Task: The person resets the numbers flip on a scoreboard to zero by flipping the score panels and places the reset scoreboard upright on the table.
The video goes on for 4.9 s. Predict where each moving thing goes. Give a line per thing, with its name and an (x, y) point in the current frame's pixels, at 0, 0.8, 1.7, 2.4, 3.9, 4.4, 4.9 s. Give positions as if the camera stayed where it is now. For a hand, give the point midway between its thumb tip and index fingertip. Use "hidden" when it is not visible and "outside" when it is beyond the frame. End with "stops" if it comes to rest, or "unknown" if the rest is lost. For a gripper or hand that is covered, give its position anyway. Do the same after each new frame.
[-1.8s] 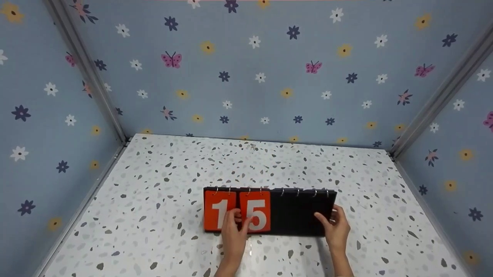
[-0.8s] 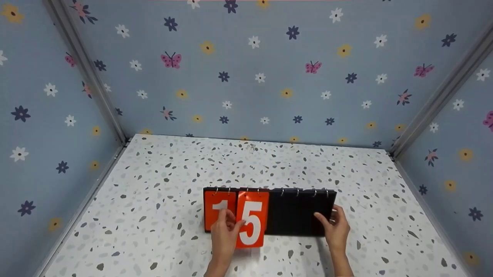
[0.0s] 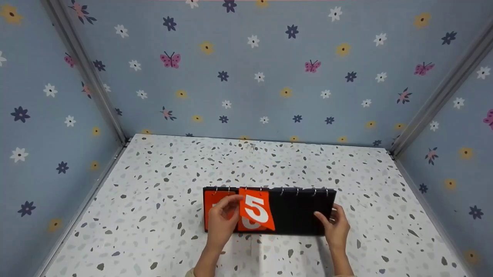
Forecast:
red number 5 card: (257, 209) (256, 166) (252, 167) hidden hidden hidden hidden
red number 6 card: (250, 223) (250, 223) (250, 223) (250, 223) (253, 217) (252, 219) (255, 212)
left hand: (238, 199) (241, 164) (238, 160) (238, 186) (238, 208) (238, 207) (236, 201)

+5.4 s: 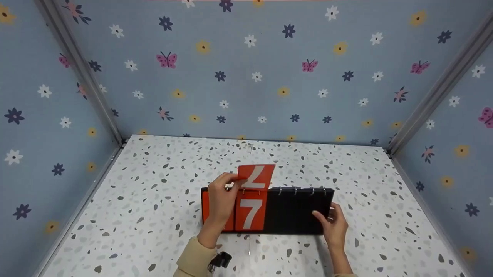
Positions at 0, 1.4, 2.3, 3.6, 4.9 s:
red number 7 card: (250, 212) (250, 212) (252, 210) (251, 220) (253, 169)
left hand: (238, 174) (234, 168) (236, 203) (237, 214) (239, 166)

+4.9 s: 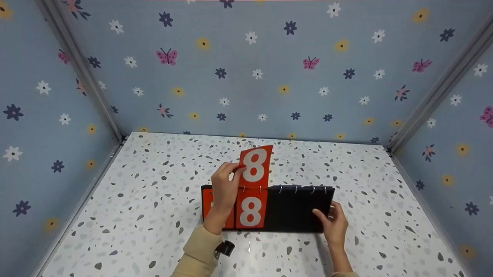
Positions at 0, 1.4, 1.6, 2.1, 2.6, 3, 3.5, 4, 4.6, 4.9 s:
red number 8 card: (251, 210) (251, 210) (251, 210) (251, 210) (253, 213) (251, 215) (251, 218) (255, 208) (257, 175) (253, 162)
red number 9 card with 0 on its back: hidden hidden hidden hidden hidden hidden hidden (253, 230) (253, 216) (251, 210)
left hand: (239, 163) (235, 178) (234, 188) (236, 203) (238, 208) (236, 209) (237, 203) (232, 192) (237, 173) (238, 164)

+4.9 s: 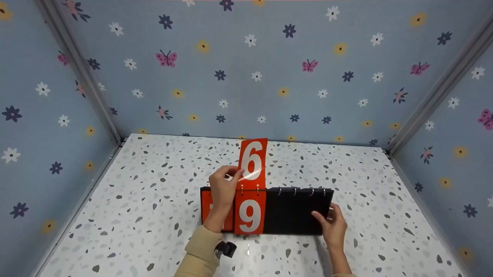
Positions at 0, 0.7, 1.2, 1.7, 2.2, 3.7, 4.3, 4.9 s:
red number 9 card with 0 on its back: (250, 213) (250, 213) (250, 213) (252, 211) (250, 220) (253, 166) (251, 164) (249, 182)
left hand: (237, 166) (233, 169) (232, 195) (235, 204) (234, 205) (239, 164) (236, 161) (227, 165)

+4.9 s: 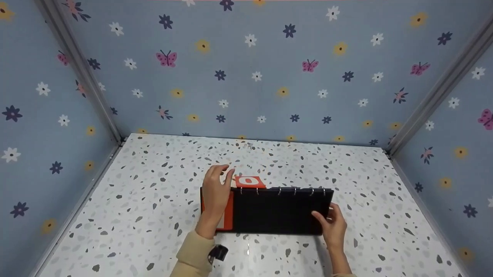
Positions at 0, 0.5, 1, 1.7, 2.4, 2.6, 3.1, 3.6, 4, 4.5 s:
red number 1 card: (225, 215) (225, 215) (216, 212) (217, 213) (215, 215) (213, 206) (219, 166) (218, 168) hidden hidden
left hand: (227, 165) (207, 191) (204, 202) (202, 203) (197, 199) (198, 193) (203, 165) (203, 163) (197, 169) (196, 191)

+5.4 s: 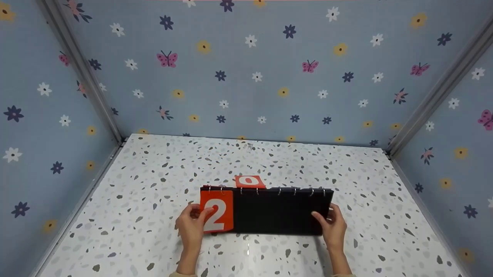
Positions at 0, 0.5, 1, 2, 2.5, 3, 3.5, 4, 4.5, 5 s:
red number 2 card: (216, 212) (214, 219) (214, 212) (217, 163) (218, 164) hidden hidden hidden hidden hidden
red number 3 card: hidden hidden hidden (217, 211) (217, 211) (217, 211) (217, 211) (216, 211) (216, 212) (216, 220)
left hand: (203, 204) (200, 206) (195, 200) (203, 161) (204, 163) (193, 171) (196, 195) (202, 204) (202, 205) (202, 209)

